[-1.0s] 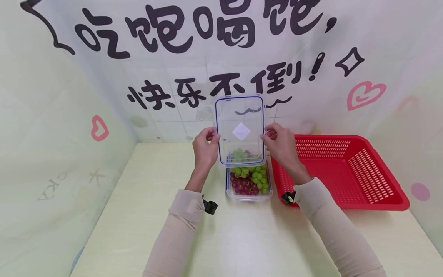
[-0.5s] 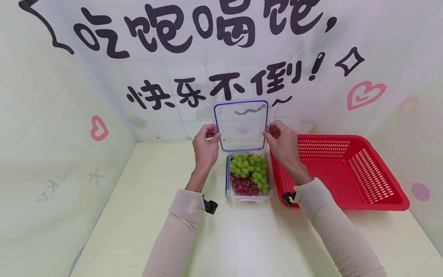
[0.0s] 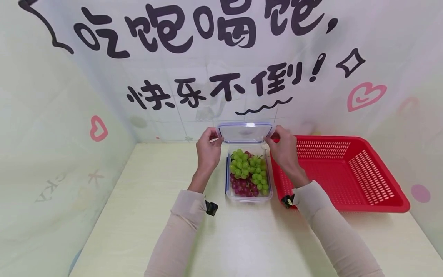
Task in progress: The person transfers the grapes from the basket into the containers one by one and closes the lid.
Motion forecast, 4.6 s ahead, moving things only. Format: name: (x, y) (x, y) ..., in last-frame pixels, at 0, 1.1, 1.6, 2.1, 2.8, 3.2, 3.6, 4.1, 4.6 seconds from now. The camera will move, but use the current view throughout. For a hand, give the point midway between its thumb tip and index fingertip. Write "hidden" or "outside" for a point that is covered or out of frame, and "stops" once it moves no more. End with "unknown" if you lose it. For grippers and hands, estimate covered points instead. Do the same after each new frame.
clear plastic lid with blue rim: (246, 132) (250, 138) (250, 140) (253, 145) (249, 157) (248, 160) (249, 163) stops
left hand: (215, 137) (224, 140) (225, 142) (225, 144) (227, 156) (225, 161) (226, 163) (226, 167) (225, 170)
right hand: (259, 135) (261, 139) (261, 142) (262, 146) (261, 157) (256, 160) (256, 164) (258, 157) (259, 152)

